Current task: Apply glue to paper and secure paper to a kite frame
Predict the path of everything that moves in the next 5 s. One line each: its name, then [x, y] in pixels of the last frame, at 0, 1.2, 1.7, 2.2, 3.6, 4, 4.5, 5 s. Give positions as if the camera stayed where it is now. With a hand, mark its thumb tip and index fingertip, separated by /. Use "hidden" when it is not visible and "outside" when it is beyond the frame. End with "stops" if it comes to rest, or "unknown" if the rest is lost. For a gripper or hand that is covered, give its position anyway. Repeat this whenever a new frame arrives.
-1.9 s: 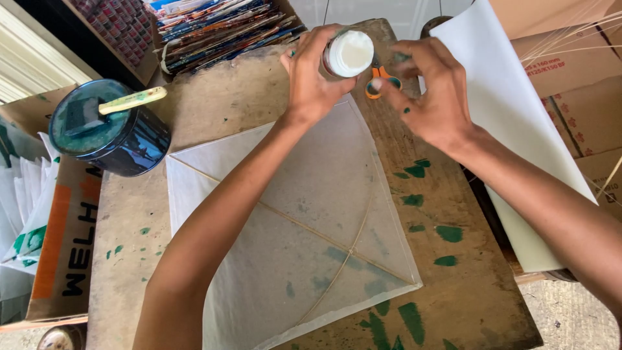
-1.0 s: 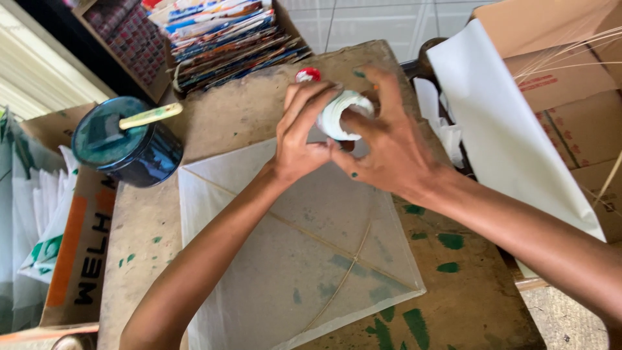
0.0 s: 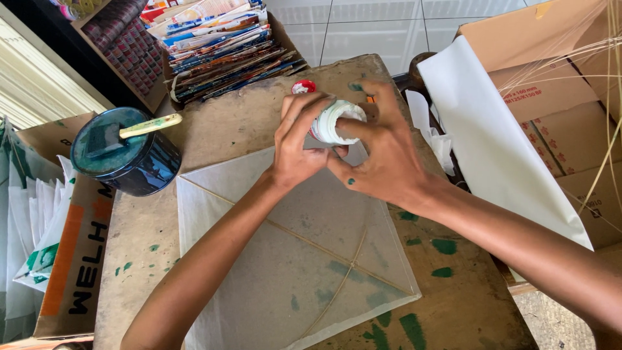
white glue jar with red-striped label: [335, 122] [319, 96] stops
left hand: [350, 145]/[332, 99] [350, 149]/[341, 123] [375, 188]/[354, 138] [372, 189]/[358, 142] [368, 185]/[360, 144] stops
right hand: [336, 152]/[343, 144] [364, 136]/[358, 115] [372, 130]/[362, 111] [375, 130]/[362, 116] [385, 139]/[358, 121] stops

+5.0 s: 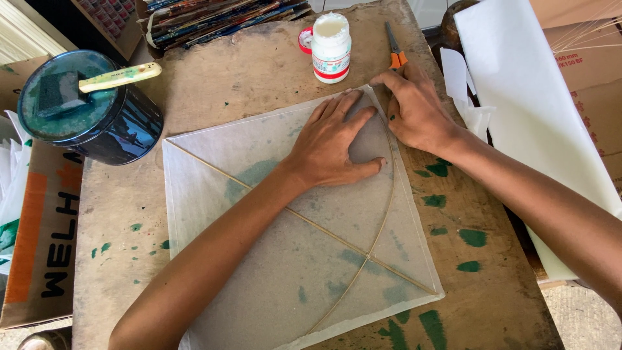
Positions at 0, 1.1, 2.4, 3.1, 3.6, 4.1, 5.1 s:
left hand: [381, 165]/[374, 113] [371, 166]/[374, 114] [354, 159]/[370, 115] [354, 159]/[367, 109] stops
right hand: [399, 110]/[373, 82] [400, 112]/[371, 87] [402, 118]/[377, 104] [398, 127]/[377, 109] [402, 127]/[379, 111] [405, 120]/[384, 101] [396, 115]/[375, 97]

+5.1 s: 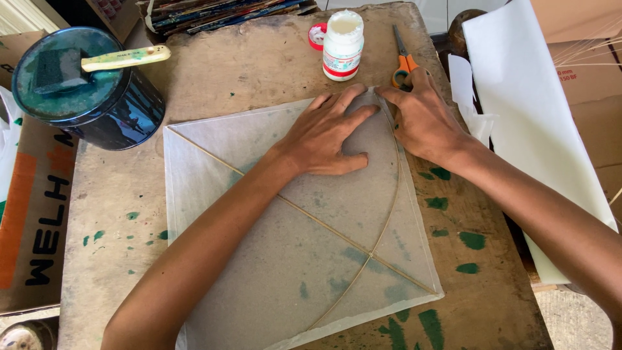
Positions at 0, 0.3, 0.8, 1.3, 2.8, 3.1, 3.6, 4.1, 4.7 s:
right hand: [401, 115]/[380, 95] [400, 118]/[381, 89] [425, 129]/[401, 110] [411, 126]/[394, 105] [411, 144]/[391, 119] [419, 144]/[391, 131] [417, 140]/[392, 124] [413, 136]/[386, 115] [410, 142]/[385, 117]

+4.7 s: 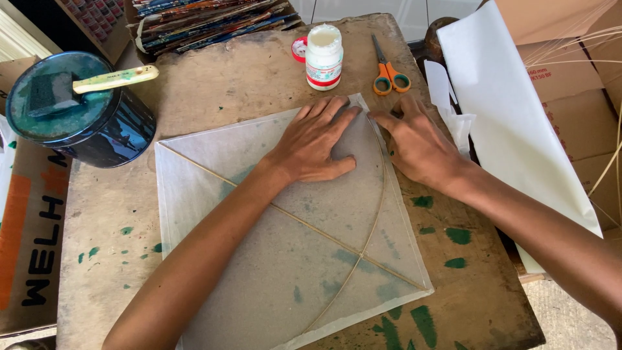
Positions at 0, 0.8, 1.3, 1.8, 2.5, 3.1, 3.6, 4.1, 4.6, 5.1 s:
white glue jar with red-striped label: [324, 58] [324, 58] [324, 58] [332, 51] [350, 143] [358, 150] [354, 146] [325, 118] stops
left hand: [349, 161]/[356, 115] [352, 161]/[369, 125] [348, 146]/[341, 99] [345, 77]/[317, 52] [362, 163]/[336, 125] [369, 165]/[348, 128] [362, 163]/[342, 126] [334, 142]/[305, 106] [345, 173]/[325, 122] [374, 175]/[386, 136]
right hand: [397, 141]/[372, 119] [400, 147]/[380, 131] [402, 113]/[390, 86] [349, 77]/[353, 43] [356, 177]/[369, 141] [347, 178]/[367, 170] [347, 181]/[356, 158] [398, 146]/[399, 115] [420, 164]/[401, 145] [412, 144]/[392, 124]

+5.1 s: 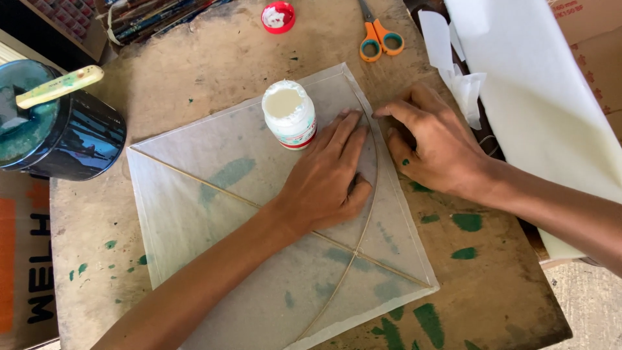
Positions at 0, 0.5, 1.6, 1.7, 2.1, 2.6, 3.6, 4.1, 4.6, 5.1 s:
white glue jar with red-striped label: [290, 116] [290, 116] [290, 116] [290, 116] [290, 116] [290, 116] [290, 116] [290, 116] [299, 114] [298, 127]
left hand: [356, 176]/[366, 130] [356, 179]/[365, 140] [345, 172]/[361, 140] [348, 173]/[363, 140] [348, 170]/[366, 135] [348, 170]/[365, 137] [348, 171]/[363, 136] [353, 176]/[342, 173] [316, 145]/[276, 105] [307, 147]/[280, 113]
right hand: [401, 133]/[376, 112] [397, 137]/[372, 111] [399, 143]/[378, 135] [400, 144]/[383, 140] [400, 142]/[371, 118] [402, 147]/[373, 122] [413, 166]/[388, 155] [403, 134]/[387, 102] [299, 140]/[297, 102] [298, 159]/[299, 130]

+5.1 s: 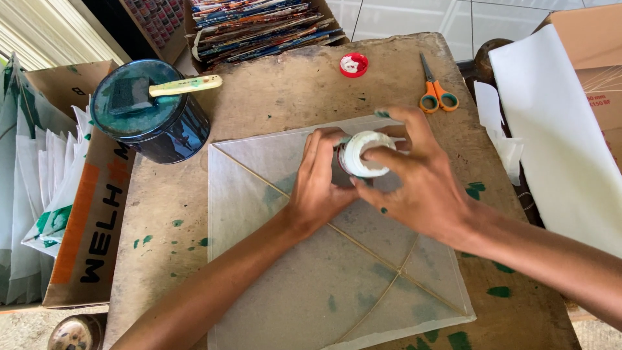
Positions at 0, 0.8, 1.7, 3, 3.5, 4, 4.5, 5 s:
white glue jar with red-striped label: [363, 156] [369, 169] [347, 147] [346, 141] stops
left hand: [363, 174]/[349, 141] [371, 187]/[360, 150] [359, 170]/[329, 136] [385, 201]/[419, 180] [384, 201]/[417, 179] [385, 203]/[419, 183] [388, 202]/[423, 182] [384, 201]/[413, 181]
right hand: [357, 183]/[365, 158] [364, 198]/[378, 194] [446, 174]/[431, 152] [443, 196]/[427, 176] [443, 202]/[426, 184] [444, 222]/[429, 208] [457, 243]/[438, 228] [462, 214]/[436, 185]

